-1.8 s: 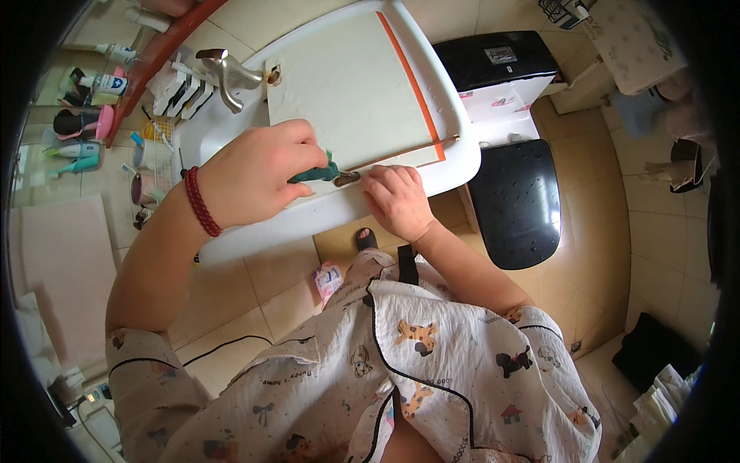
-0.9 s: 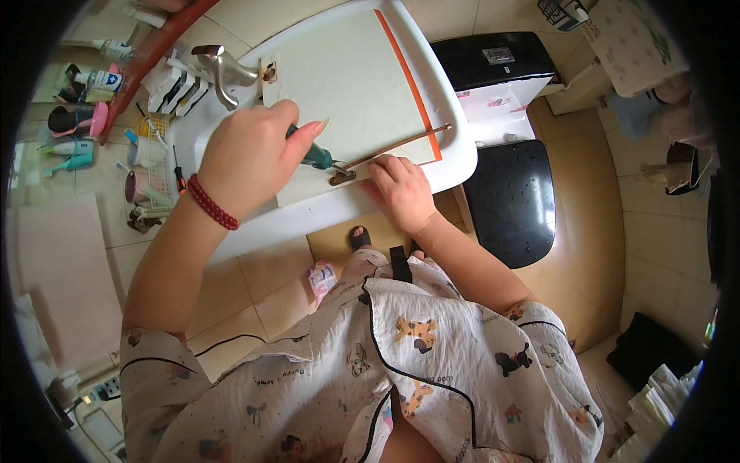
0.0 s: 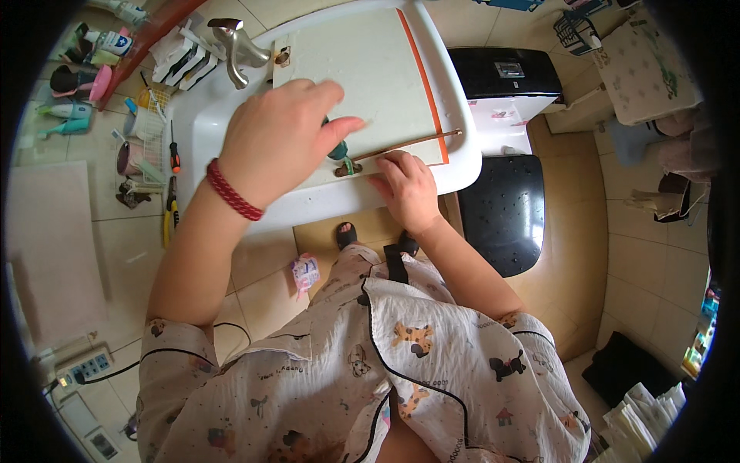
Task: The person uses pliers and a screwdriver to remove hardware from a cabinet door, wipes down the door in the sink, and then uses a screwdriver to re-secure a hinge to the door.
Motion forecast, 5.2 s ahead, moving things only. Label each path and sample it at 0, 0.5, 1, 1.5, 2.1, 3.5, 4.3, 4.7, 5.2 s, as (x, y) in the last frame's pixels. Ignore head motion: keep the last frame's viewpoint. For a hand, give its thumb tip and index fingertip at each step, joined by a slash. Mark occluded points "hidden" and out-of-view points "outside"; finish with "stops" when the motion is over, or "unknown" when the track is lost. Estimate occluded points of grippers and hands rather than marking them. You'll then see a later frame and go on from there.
green-handled screwdriver: (336, 148) (328, 148) (328, 147) (322, 148) (321, 144) (280, 141) (284, 150) (287, 148) hidden
left hand: (326, 122)/(322, 105) (335, 129)/(317, 115) (326, 124)/(320, 102) (328, 131)/(313, 107) (334, 140)/(318, 116) (265, 124)/(246, 116) (274, 133)/(255, 124) (277, 130)/(256, 122) unknown
right hand: (379, 180)/(382, 163) (379, 179)/(382, 164) (374, 180)/(378, 164) (359, 175)/(365, 167) stops

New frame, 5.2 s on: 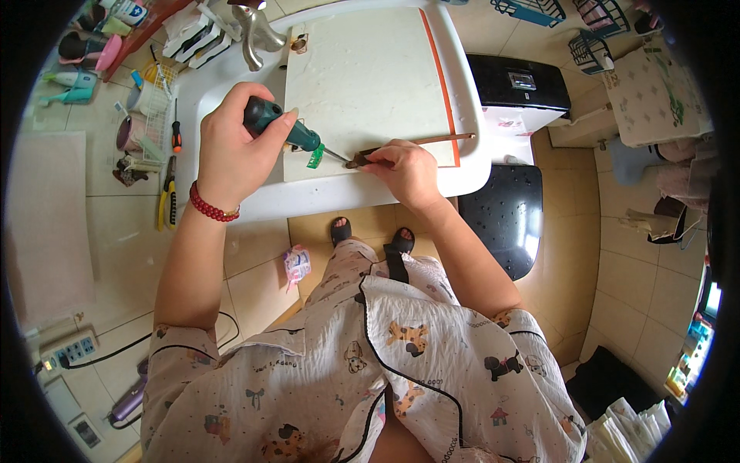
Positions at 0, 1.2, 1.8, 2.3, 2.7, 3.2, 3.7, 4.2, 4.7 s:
green-handled screwdriver: hidden (306, 132) (319, 145) (305, 135) (328, 123) (322, 118) (308, 113) (304, 110) (253, 98)
metal support rod with bracket: (408, 142) (408, 143) (408, 143) (409, 143) (417, 142) (421, 145) (425, 144) (425, 142) (418, 126)
right hand: (371, 167)/(377, 158) (370, 170)/(376, 161) (371, 170)/(375, 160) (372, 170)/(376, 161) (371, 167)/(380, 159) (377, 168)/(386, 161) (379, 170)/(387, 160) (381, 169)/(389, 159) (386, 138)/(400, 133)

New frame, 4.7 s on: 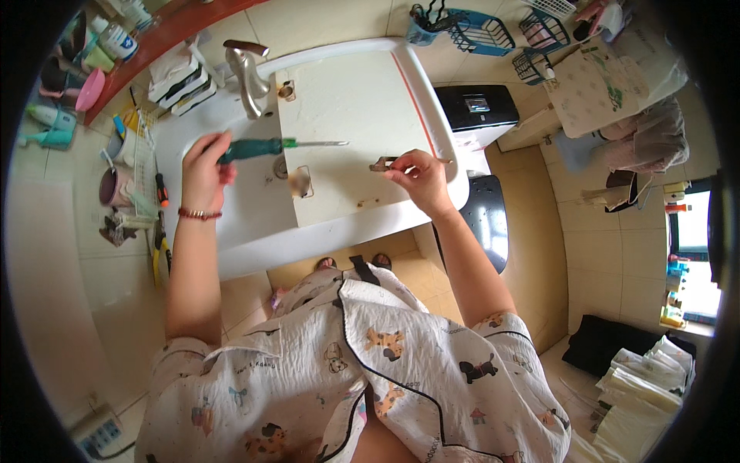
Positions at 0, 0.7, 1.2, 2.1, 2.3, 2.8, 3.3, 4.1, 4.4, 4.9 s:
green-handled screwdriver: (264, 147) (261, 142) (294, 124) (314, 109) (301, 98) (269, 140) (215, 214) (227, 220) (221, 207) (220, 203)
white cabinet door with orange edge: (355, 133) (355, 133) (355, 133) (355, 133) (355, 133) (355, 133) (355, 133) (345, 149) (359, 154) (335, 156)
metal support rod with bracket: (405, 162) (524, 165) (546, 137) (501, 120) (501, 120) hidden hidden hidden hidden hidden
left hand: (226, 133)/(229, 136) (218, 128)/(224, 129) (256, 103)/(258, 105) (287, 75)/(286, 91) (274, 73)/(268, 76) (218, 140)/(217, 146) (183, 227)/(192, 230) (200, 240)/(216, 232) (194, 230)/(210, 221) (195, 226)/(211, 216)
right hand: (385, 176)/(395, 171) (550, 167)/(546, 167) (566, 139)/(560, 137) (507, 133)/(508, 141) (511, 183)/(510, 188) (548, 151)/(547, 156) (471, 152)/(467, 153) (413, 148)/(407, 153) (397, 183)/(404, 179) (327, 201)/(346, 193)

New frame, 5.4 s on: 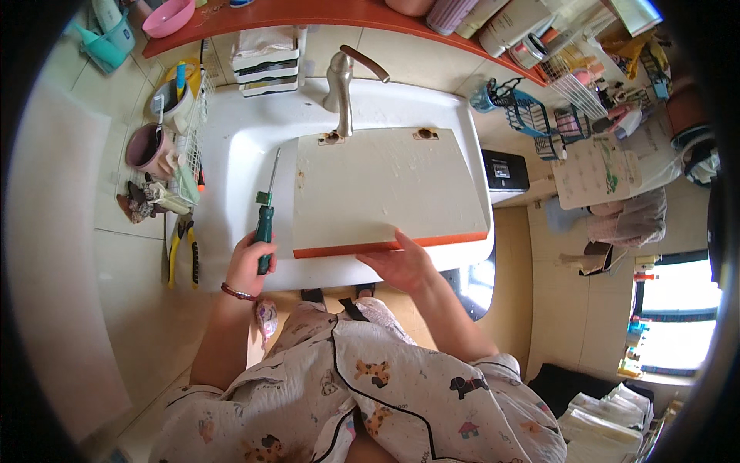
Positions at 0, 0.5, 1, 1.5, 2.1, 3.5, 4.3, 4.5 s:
green-handled screwdriver: (266, 220) (254, 240) (258, 271) (251, 264) (297, 225) (293, 225) (275, 238) (275, 239)
white cabinet door with orange edge: (386, 191) (373, 197) (373, 197) (373, 197) (373, 197) (379, 198) (376, 199) (366, 201)
metal faucet lever: (365, 61) (360, 63) (356, 48) stops
left hand: (271, 246)/(274, 237) (279, 251)/(271, 255) (284, 278)/(277, 281) (277, 273)/(270, 275) (308, 240)/(294, 241) (301, 238)/(286, 237) (292, 242)/(276, 245) (295, 241)/(279, 244)
right hand: (397, 226)/(372, 235) (407, 83)/(383, 90) (370, 115)/(361, 118) (316, 201)/(300, 184) (311, 199)/(302, 186) (349, 221)/(339, 195) (354, 170)/(360, 154) (388, 187)/(394, 159)

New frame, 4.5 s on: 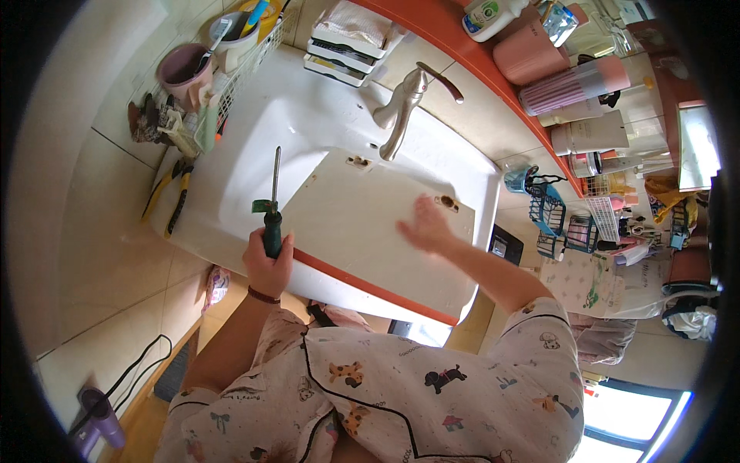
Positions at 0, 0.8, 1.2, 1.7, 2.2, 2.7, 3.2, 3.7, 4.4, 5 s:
green-handled screwdriver: (273, 225) (274, 185) (234, 182) (243, 192) (241, 193) (242, 191) (228, 192) (232, 197) (251, 205) (247, 206)
white cabinet door with orange edge: (379, 231) (357, 241) (330, 214) (349, 221) (347, 224) (347, 222) (350, 219) (349, 224) (356, 225) (355, 220)
left hand: (293, 237)/(275, 231) (274, 210)/(260, 204) (250, 208)/(233, 207) (253, 218)/(237, 218) (251, 218)/(235, 221) (253, 215)/(237, 217) (249, 211)/(233, 217) (251, 216)/(236, 222) (255, 224)/(241, 228) (251, 224)/(237, 225)
right hand: (401, 224)/(418, 200) (414, 202)/(420, 205) (378, 168)/(381, 173) (380, 199)/(396, 185) (396, 202)/(412, 194) (372, 250)/(378, 222) (322, 175)/(320, 172) (404, 235)/(412, 215) (383, 189)/(410, 186) (302, 172)/(328, 154)

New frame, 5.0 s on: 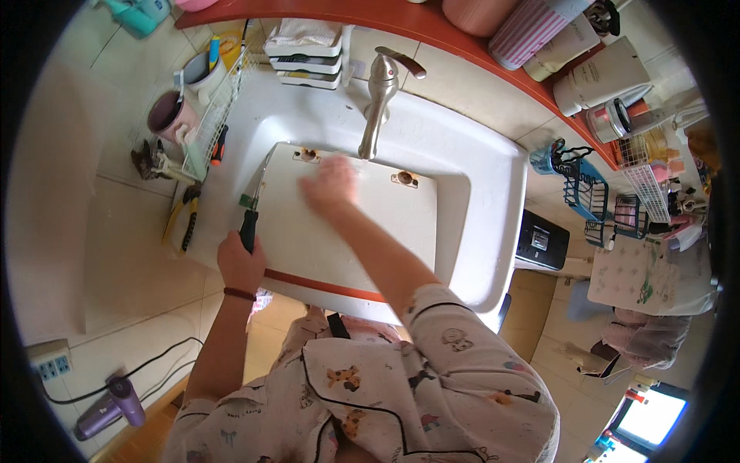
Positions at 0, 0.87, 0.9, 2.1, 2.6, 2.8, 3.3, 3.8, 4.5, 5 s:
right hand: (304, 183)/(329, 160) (401, 189)/(417, 179) (395, 189)/(412, 180) (377, 183)/(395, 170) (316, 167)/(327, 151) (324, 166)/(332, 153) (327, 163)/(334, 155) (305, 203)/(317, 174) (375, 201)/(397, 181) (382, 235)/(392, 218)

